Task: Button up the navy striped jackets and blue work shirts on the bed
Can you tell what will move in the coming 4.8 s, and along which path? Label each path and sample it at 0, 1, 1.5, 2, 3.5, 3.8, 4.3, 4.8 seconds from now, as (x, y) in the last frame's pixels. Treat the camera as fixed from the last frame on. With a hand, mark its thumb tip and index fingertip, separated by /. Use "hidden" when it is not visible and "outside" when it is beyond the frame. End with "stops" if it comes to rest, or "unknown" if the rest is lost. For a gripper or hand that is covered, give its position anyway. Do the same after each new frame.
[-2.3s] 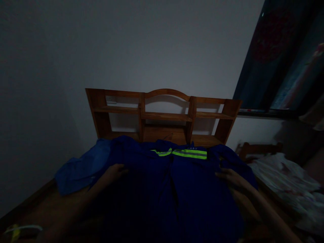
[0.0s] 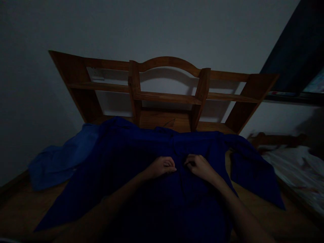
left hand: (177, 171)/(174, 169) (176, 167)/(175, 164) (175, 165)/(175, 162) (173, 161)/(173, 159) (173, 161)/(171, 159) (174, 162)/(171, 159) (176, 164)/(173, 160) (176, 164)/(173, 159)
right hand: (190, 165)/(184, 166) (190, 162)/(184, 159) (182, 161)/(182, 159) (181, 160)/(178, 161) (177, 164)/(176, 163) (178, 163)/(177, 162) (179, 161)/(179, 164) (180, 160)/(180, 165)

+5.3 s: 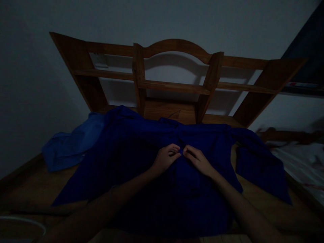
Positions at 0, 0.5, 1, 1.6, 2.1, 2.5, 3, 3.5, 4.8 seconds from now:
left hand: (181, 154)/(181, 151) (179, 150)/(182, 148) (179, 150)/(181, 146) (172, 150)/(177, 149) (185, 183)/(185, 178) (185, 168)/(187, 167) (186, 188)/(188, 185) (196, 195)/(194, 188) (190, 177)/(189, 175)
right hand: (185, 152)/(185, 156) (183, 154)/(184, 154) (189, 145)/(190, 147) (184, 184)/(182, 181) (209, 162)/(207, 159) (209, 166)/(210, 164) (212, 166)/(209, 163) (202, 168)/(199, 164) (199, 169)/(199, 166)

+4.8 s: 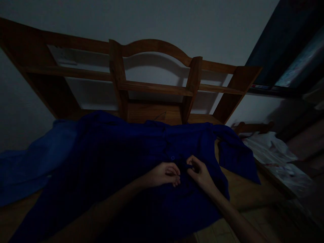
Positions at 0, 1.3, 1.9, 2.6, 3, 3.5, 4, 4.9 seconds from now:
navy jacket with reflective green stripes: (165, 172) (165, 173) (166, 174) (165, 175) (165, 175) (165, 175) (165, 175) (159, 184)
left hand: (181, 180)/(180, 177) (178, 173)/(179, 171) (179, 170)/(176, 167) (179, 171)/(174, 166) (179, 171)/(175, 166) (180, 172)/(177, 166) (182, 177)/(179, 168) (104, 220)/(128, 196)
right hand: (189, 169)/(189, 166) (184, 170)/(182, 171) (182, 173)/(182, 170) (181, 174)/(181, 172) (183, 170)/(183, 172) (184, 169)/(184, 174) (185, 168)/(185, 176) (229, 203)/(219, 185)

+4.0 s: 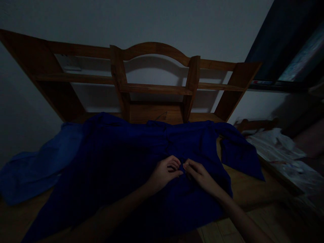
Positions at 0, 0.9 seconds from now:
navy jacket with reflective green stripes: (167, 172) (161, 181)
left hand: (183, 173)/(180, 166) (110, 215)/(132, 192)
right hand: (186, 165)/(187, 173) (231, 199)/(221, 181)

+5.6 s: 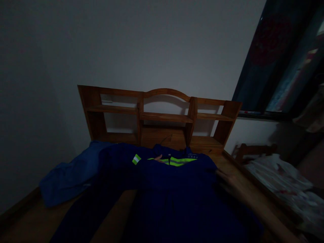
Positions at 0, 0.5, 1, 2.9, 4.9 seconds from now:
navy jacket with reflective green stripes: (175, 192) (177, 197) (176, 196) (177, 189) (167, 185)
right hand: (222, 181)/(212, 173) (229, 194)/(218, 188) (239, 194)/(233, 184) unknown

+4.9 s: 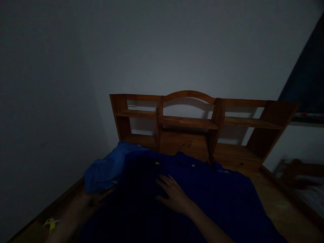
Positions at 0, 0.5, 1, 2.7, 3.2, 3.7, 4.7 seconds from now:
navy jacket with reflective green stripes: (185, 202) (187, 206) (186, 199) (190, 214) (188, 210) (186, 210) (182, 200)
right hand: (159, 199)/(158, 180) (160, 199)/(158, 181) (237, 191)/(232, 177) unknown

